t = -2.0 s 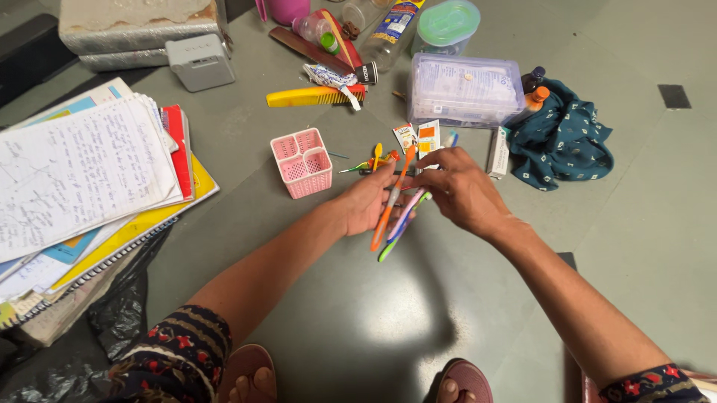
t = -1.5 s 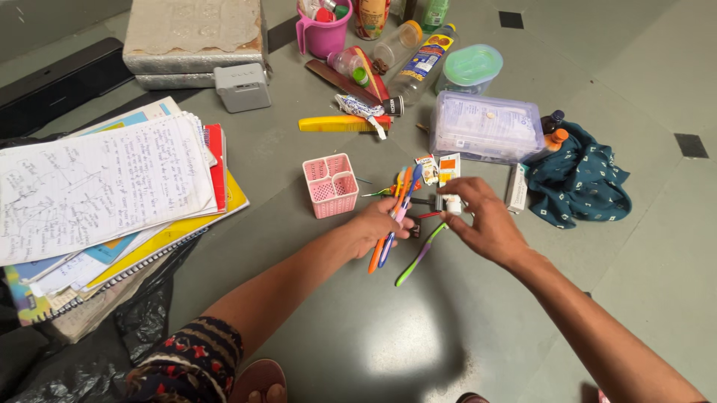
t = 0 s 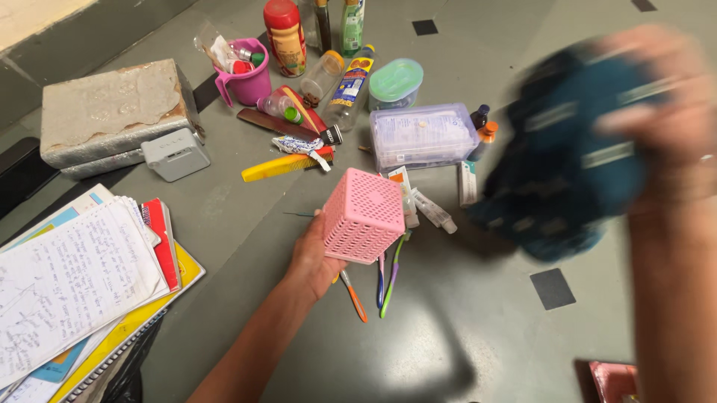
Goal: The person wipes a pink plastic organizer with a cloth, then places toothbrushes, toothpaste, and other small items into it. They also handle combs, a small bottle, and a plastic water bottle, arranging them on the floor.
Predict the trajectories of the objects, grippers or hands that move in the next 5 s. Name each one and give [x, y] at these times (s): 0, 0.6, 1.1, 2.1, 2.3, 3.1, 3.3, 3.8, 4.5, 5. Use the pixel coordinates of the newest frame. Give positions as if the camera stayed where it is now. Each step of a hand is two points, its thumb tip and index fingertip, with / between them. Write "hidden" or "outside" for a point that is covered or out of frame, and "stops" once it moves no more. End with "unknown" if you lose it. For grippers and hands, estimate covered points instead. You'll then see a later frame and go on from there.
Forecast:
pink plastic organizer: [364, 216] [353, 224] [339, 211] [368, 259] [355, 236] [356, 228] [366, 259] [332, 217] [345, 200] [332, 200]
teal patterned cloth: [566, 151] [405, 289] [401, 290] [427, 285] [413, 284] [404, 302] [412, 294] [402, 281] [396, 304] [390, 306]
left hand: [318, 211]/[341, 209] [329, 210]/[356, 205] [315, 193]/[333, 187] [342, 230]/[351, 214] [345, 220]/[326, 192] [362, 208]/[349, 174] [370, 232]/[369, 187] [318, 206]/[335, 191] [314, 190]/[357, 186] [309, 189]/[346, 182]
right hand: [531, 147]/[535, 97] [392, 255]/[376, 216] [377, 244]/[380, 198] [444, 188]/[436, 191] [426, 199]/[425, 191] [385, 216]/[386, 188] [404, 219]/[389, 217] [385, 228]/[384, 213] [370, 274]/[369, 217] [381, 260]/[367, 212]

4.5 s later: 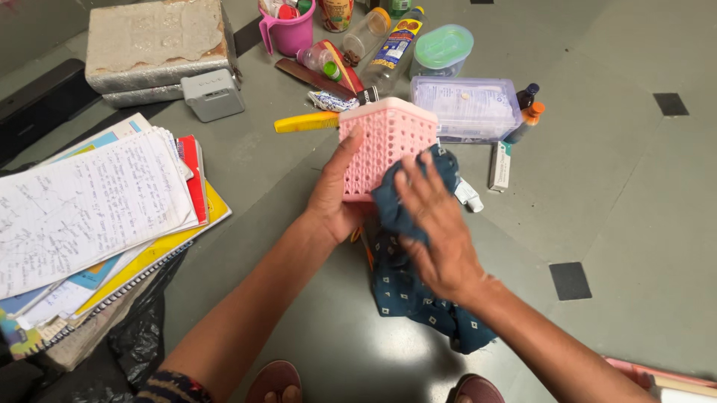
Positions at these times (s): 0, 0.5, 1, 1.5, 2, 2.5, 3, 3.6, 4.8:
pink plastic organizer: [384, 149] [372, 148] [394, 185] [384, 175] [386, 177] [382, 181] [384, 190] [384, 191] [356, 180]
teal patterned cloth: [417, 260] [408, 263] [423, 253] [420, 255] [421, 266] [413, 269] [413, 276] [413, 278] [410, 287]
left hand: [355, 137]/[393, 141] [349, 136]/[383, 137] [391, 159]/[395, 152] [361, 156]/[396, 147] [371, 156]/[401, 150] [366, 162]/[394, 161] [364, 171]/[387, 174] [374, 170]/[393, 174] [346, 163]/[357, 160]
right hand: [403, 220]/[409, 164] [411, 212]/[405, 162] [436, 174]/[430, 144] [424, 178]/[420, 157] [431, 183]/[424, 168] [424, 190]/[421, 181] [426, 192]/[421, 179] [420, 191]/[417, 178] [404, 238]/[393, 228]

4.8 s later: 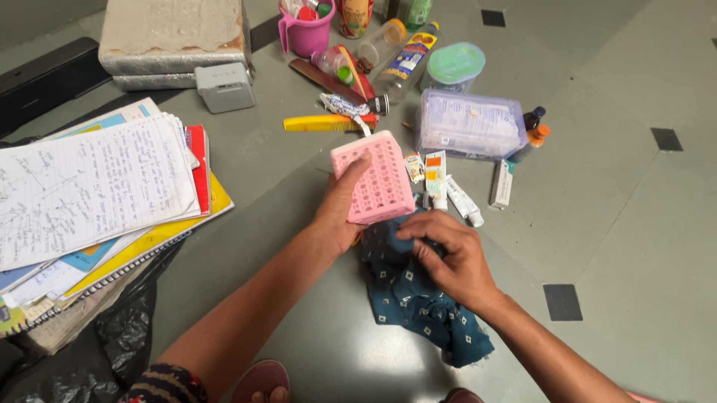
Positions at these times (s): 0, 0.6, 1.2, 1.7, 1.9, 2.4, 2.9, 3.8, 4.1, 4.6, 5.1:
pink plastic organizer: [373, 178] [394, 189] [402, 192] [407, 208] [401, 213] [409, 207] [415, 211] [416, 198] [402, 201] [405, 203] [399, 210]
teal patterned cloth: [420, 289] [422, 290] [426, 276] [432, 280] [430, 287] [429, 283] [431, 277] [518, 189] [493, 204] [470, 215] [441, 270]
left hand: [367, 160]/[374, 158] [405, 181]/[401, 170] [399, 184]/[400, 161] [394, 186]/[413, 171] [405, 193]/[406, 172] [395, 190]/[404, 171] [408, 203]/[395, 158] [399, 240]/[383, 150] [366, 216]/[386, 163] [395, 245]/[383, 170] [400, 249]/[395, 170]
right hand: [418, 240]/[409, 229] [415, 220]/[401, 203] [449, 179]/[450, 160] [454, 173]/[452, 157] [440, 195]/[435, 180] [455, 184]/[457, 177] [465, 174]/[469, 161] [617, 114]/[622, 114] [596, 124]/[600, 112] [515, 162]/[527, 128] [418, 213]/[411, 200]

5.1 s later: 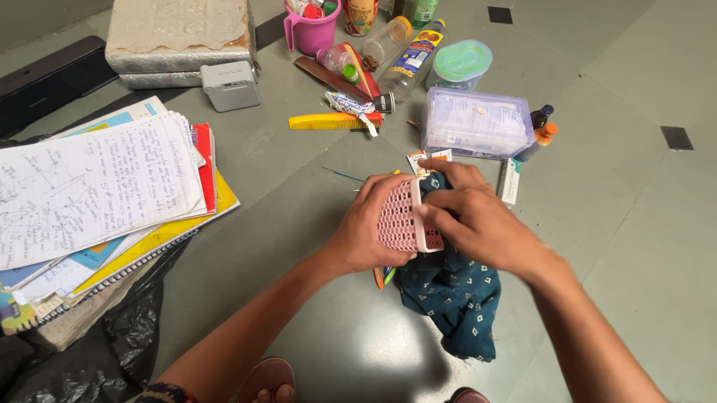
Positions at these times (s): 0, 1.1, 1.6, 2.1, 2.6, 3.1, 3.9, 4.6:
pink plastic organizer: [408, 216] [383, 215] [393, 204] [381, 212] [388, 215] [386, 209] [389, 214] [365, 192]
teal patterned cloth: [450, 278] [423, 227] [441, 237] [437, 249] [433, 259] [429, 261] [434, 267] [444, 263]
left hand: [408, 255]/[404, 176] [390, 243]/[380, 169] [392, 234]/[380, 148] [365, 187]/[376, 174] [360, 189]/[397, 189] [360, 183]/[395, 182] [368, 191]/[390, 187] [337, 172]/[363, 164]
right hand: [428, 219]/[420, 207] [428, 234]/[433, 197] [446, 205]/[446, 181] [469, 217]/[443, 184] [442, 203]/[446, 196] [447, 217]/[440, 189] [451, 224]/[441, 200] [450, 238]/[434, 205]

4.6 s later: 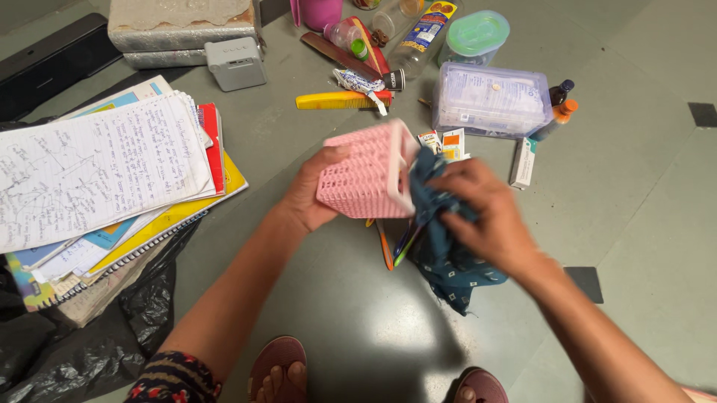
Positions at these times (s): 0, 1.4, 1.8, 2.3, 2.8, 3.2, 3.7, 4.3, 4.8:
pink plastic organizer: [367, 170] [361, 154] [366, 167] [422, 179] [408, 159] [407, 181] [344, 137] [400, 167] [397, 150]
teal patterned cloth: [448, 241] [457, 202] [415, 248] [420, 274] [424, 276] [440, 279] [440, 271] [421, 278] [405, 293]
left hand: [338, 149]/[365, 141] [338, 144]/[357, 117] [348, 149]/[362, 126] [421, 184]/[425, 142] [362, 142]/[388, 119] [377, 156]/[394, 140] [303, 114]/[334, 108] [372, 143]/[380, 126] [350, 127]/[369, 111]
right hand: [454, 216]/[438, 182] [459, 192]/[484, 158] [415, 253]/[415, 223] [427, 247]/[416, 223] [437, 227]/[429, 198] [445, 239]/[442, 218] [458, 261]/[434, 233] [416, 246]/[424, 231] [424, 256]/[407, 247]

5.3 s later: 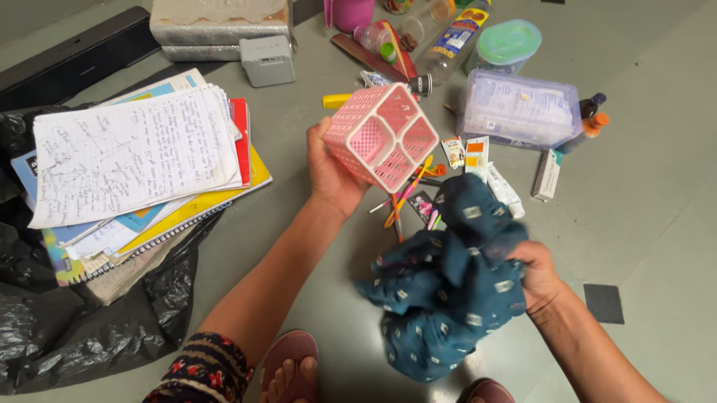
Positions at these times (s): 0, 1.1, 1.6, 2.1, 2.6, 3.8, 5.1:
pink plastic organizer: [380, 137] [392, 179] [417, 165] [388, 140] [390, 137] [403, 163] [397, 158]
teal patterned cloth: [448, 280] [436, 280] [412, 288] [429, 275] [431, 278] [431, 266] [417, 273]
left hand: [319, 120]/[362, 108] [340, 148]/[382, 141] [380, 150]/[393, 127] [366, 124]/[368, 114] [360, 117]/[365, 104] [375, 134]/[384, 128] [361, 123]/[376, 124]
right hand: [480, 249]/[462, 229] [494, 215]/[482, 215] [415, 248]/[424, 196] [472, 233]/[454, 205] [462, 244]/[440, 211] [442, 226]/[427, 190] [445, 240]/[432, 203]

